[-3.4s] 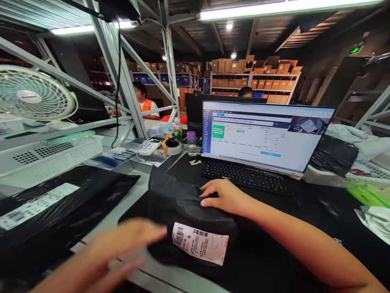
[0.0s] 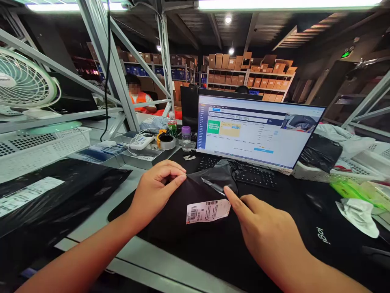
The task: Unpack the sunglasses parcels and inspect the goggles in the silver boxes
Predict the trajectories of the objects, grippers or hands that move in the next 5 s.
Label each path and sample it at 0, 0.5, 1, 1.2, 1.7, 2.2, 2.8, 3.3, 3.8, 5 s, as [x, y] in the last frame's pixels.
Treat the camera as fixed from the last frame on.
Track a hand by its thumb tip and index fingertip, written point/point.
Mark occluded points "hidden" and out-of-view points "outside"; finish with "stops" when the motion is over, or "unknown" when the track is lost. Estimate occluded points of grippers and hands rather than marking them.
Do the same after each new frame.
black plastic mailer bag: [194, 203] [195, 200] [198, 200] [198, 202] [191, 203] [194, 204] [193, 207] [200, 224] [196, 236] [207, 268]
clear plastic bag with black lettering: hidden hidden hidden hidden hidden hidden hidden [203, 203] [205, 214] [200, 231]
brown cardboard box: hidden hidden hidden hidden hidden hidden hidden [203, 204] [205, 215] [206, 229]
black utility knife: [214, 187] [286, 177] [283, 193] [294, 201] stops
left hand: [185, 174]/[185, 179] [183, 180]/[182, 186] [201, 177]/[197, 180] [202, 180]/[195, 180] [200, 182]/[189, 183] [187, 172]/[179, 176] [191, 190]/[189, 198] [159, 235]/[146, 215] [150, 248]/[159, 206] unknown
right hand: [249, 212]/[224, 189] [301, 197]/[293, 182] [288, 201]/[284, 192] [236, 197]/[230, 192] [202, 185]/[197, 187] [215, 204]/[212, 208] [199, 208]/[205, 202] [242, 204]/[253, 204] [253, 215]/[255, 216] [249, 211]/[250, 218]

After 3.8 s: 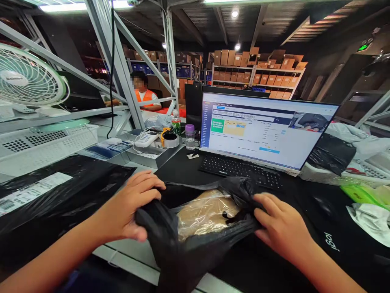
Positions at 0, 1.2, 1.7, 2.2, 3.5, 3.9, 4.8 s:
black plastic mailer bag: [198, 236] [208, 268] [214, 262] [229, 261] [100, 176] [118, 189] [118, 189]
clear plastic bag with black lettering: [207, 214] [202, 230] [201, 226] [203, 236] [261, 193] [232, 222] [240, 227]
brown cardboard box: [207, 216] [209, 228] [206, 223] [208, 230] [261, 194] [233, 224] [241, 233]
black utility knife: [301, 199] [301, 199] [301, 199] [301, 199] [301, 199] [301, 199] [318, 200]
right hand: [258, 218]/[259, 219] [253, 212]/[254, 220] [245, 194]/[233, 183] [250, 209]/[242, 197] [288, 176]/[264, 181] [246, 199]/[236, 207] [307, 209]/[315, 203]

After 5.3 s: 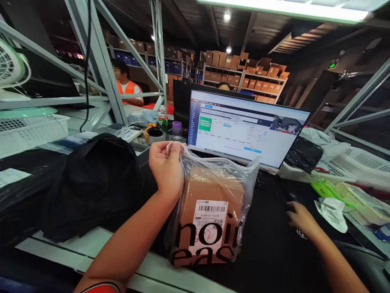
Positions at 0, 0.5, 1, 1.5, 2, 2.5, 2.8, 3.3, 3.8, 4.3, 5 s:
clear plastic bag with black lettering: [210, 212] [184, 196] [187, 203] [183, 205] [191, 210] [167, 225] [164, 230] [163, 208] [170, 210] [157, 219] [159, 224]
brown cardboard box: [209, 218] [178, 199] [180, 213] [187, 213] [201, 215] [170, 232] [164, 242] [165, 219] [165, 219] [151, 213] [152, 207]
black utility knife: [289, 203] [245, 189] [206, 179] [283, 193] [304, 201] [304, 201] [304, 201] [304, 201] hidden hidden hidden
left hand: [179, 141]/[170, 144] [163, 138]/[154, 141] [165, 139]/[163, 139] [149, 127]/[145, 132] [172, 143]/[164, 146] [178, 188]/[178, 174] [167, 188]/[166, 190] unknown
right hand: [289, 210]/[285, 204] [257, 202]/[253, 195] [238, 197]/[219, 177] [288, 212]/[279, 197] [200, 208]/[201, 179] [179, 207]/[174, 211] [171, 217]/[180, 221] [182, 255]/[194, 262] [201, 200]/[191, 202] [191, 202]/[163, 158] [185, 226]/[185, 165]

